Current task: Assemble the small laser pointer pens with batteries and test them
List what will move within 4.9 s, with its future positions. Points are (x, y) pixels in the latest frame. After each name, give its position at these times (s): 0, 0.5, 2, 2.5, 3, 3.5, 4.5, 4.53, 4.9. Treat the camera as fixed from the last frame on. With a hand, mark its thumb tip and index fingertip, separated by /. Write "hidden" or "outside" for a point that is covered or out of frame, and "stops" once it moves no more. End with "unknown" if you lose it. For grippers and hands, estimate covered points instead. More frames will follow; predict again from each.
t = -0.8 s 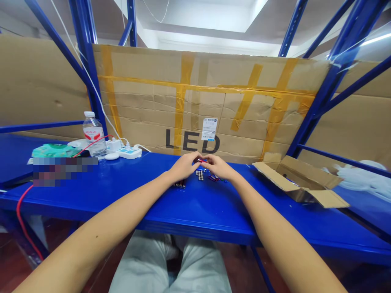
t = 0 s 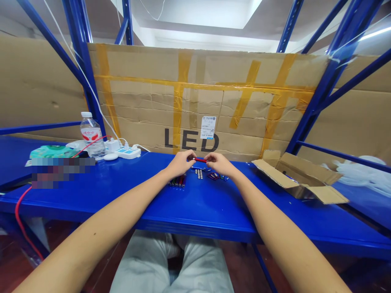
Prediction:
red laser pointer pen: (200, 160) (200, 159) (202, 166) (206, 167) stops
blue-purple laser pointer pen: (184, 181) (184, 181) (184, 181) (184, 181) (184, 181) (185, 179) (214, 160) (214, 160) (211, 161)
left hand: (195, 161)/(196, 160) (194, 160)/(193, 158) (196, 167)/(197, 166) (194, 165)/(196, 166) (190, 162)/(192, 162) (183, 173)/(184, 175) (200, 173)/(199, 175) (200, 174)/(199, 176) (199, 178)/(200, 180)
right hand: (207, 163)/(204, 161) (207, 161)/(205, 159) (208, 170)/(205, 168) (206, 169)/(204, 168) (207, 167)/(205, 165) (187, 180)/(182, 183) (216, 163)/(215, 160) (215, 164)/(215, 160) (212, 165)/(211, 160)

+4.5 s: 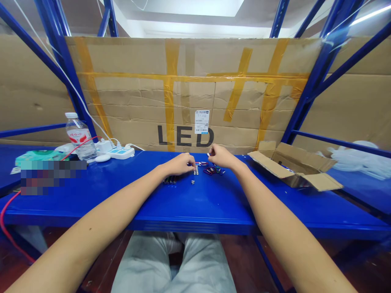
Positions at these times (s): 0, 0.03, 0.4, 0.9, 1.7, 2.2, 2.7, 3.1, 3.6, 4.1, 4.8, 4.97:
blue-purple laser pointer pen: (210, 155) (209, 155) (206, 157) (204, 157) stops
silver button battery: hidden hidden hidden (191, 171) (189, 171) (198, 153) hidden hidden hidden hidden hidden hidden
silver button battery: hidden hidden hidden hidden (192, 174) (192, 174) (192, 174) (192, 174) (192, 173) (198, 152) hidden hidden
left hand: (195, 169)/(195, 171) (195, 170)/(195, 172) (195, 175)/(195, 176) (187, 172)/(191, 173) (185, 175)/(186, 176) (196, 155)/(200, 155) (193, 159)/(197, 160) (188, 173)/(194, 175) (188, 175)/(190, 177) (196, 157)/(199, 156) (190, 176)/(194, 178) (190, 175)/(193, 179)
right hand: (211, 158)/(210, 155) (211, 159)/(210, 155) (208, 160)/(206, 156) (206, 161)/(203, 159) (203, 162)/(201, 160) (199, 161)/(198, 159) (205, 159)/(200, 157) (206, 159)/(199, 158) (205, 160)/(199, 158) (199, 162)/(198, 161) (205, 160)/(201, 158) (205, 160)/(200, 158)

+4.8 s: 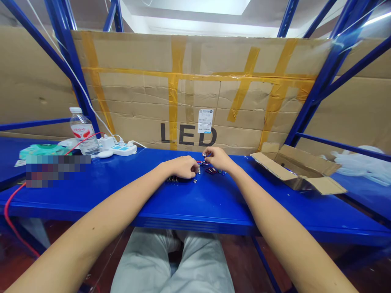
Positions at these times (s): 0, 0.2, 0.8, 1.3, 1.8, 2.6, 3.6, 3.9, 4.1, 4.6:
silver pen end cap: (195, 181) (195, 181) (195, 181) (195, 181) (199, 180) (195, 152) (196, 154) stops
silver button battery: (199, 172) (197, 172) (200, 153) hidden hidden hidden hidden hidden hidden hidden
left hand: (192, 174)/(196, 177) (192, 174)/(195, 177) (197, 157)/(200, 157) (196, 160)/(200, 159) (194, 180)/(197, 180) (193, 153)/(196, 153) (196, 156)/(196, 158) stops
right hand: (208, 159)/(203, 157) (207, 159)/(203, 157) (204, 161)/(202, 160) (204, 157)/(204, 155) (204, 157)/(203, 155) (204, 158)/(196, 156) (199, 155)/(200, 162) (198, 160)/(199, 155) (204, 159)/(200, 157) (200, 157)/(198, 160)

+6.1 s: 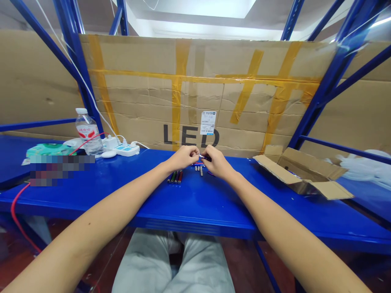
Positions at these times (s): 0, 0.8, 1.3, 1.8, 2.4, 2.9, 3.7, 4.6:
silver pen end cap: (199, 155) (200, 156) hidden hidden hidden hidden (202, 150) (200, 147)
left hand: (197, 158)/(197, 159) (199, 158)/(198, 159) (198, 158)/(197, 160) (198, 158)/(198, 159) (201, 159)/(201, 162) (204, 160)/(205, 162) (204, 166)/(205, 151) (204, 163)/(202, 145)
right hand: (204, 158)/(204, 159) (203, 157)/(202, 161) (202, 157)/(202, 163) (204, 158)/(204, 159) (203, 157)/(207, 165) (204, 159)/(209, 166) (211, 156)/(207, 158) (213, 158)/(215, 160)

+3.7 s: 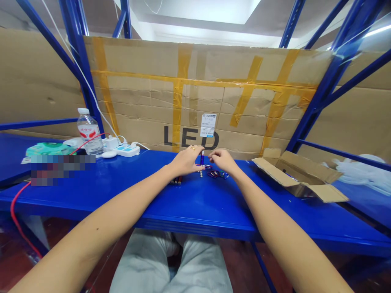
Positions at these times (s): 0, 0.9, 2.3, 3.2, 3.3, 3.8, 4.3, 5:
blue-purple laser pointer pen: (202, 159) (200, 155) (202, 154) (197, 152) (199, 153) (205, 152) (205, 153) (201, 154)
left hand: (204, 167)/(205, 152) (204, 165)/(202, 147) (207, 162)/(203, 148) (200, 159)/(199, 148) (199, 158)/(202, 151) (200, 158)/(208, 154) (200, 158)/(205, 154) (202, 156)/(203, 152)
right hand: (211, 157)/(207, 159) (213, 160)/(215, 162) (204, 159)/(203, 164) (210, 153)/(204, 154) (210, 153)/(204, 154) (210, 153)/(204, 154) (209, 153)/(202, 154) (201, 163)/(201, 163)

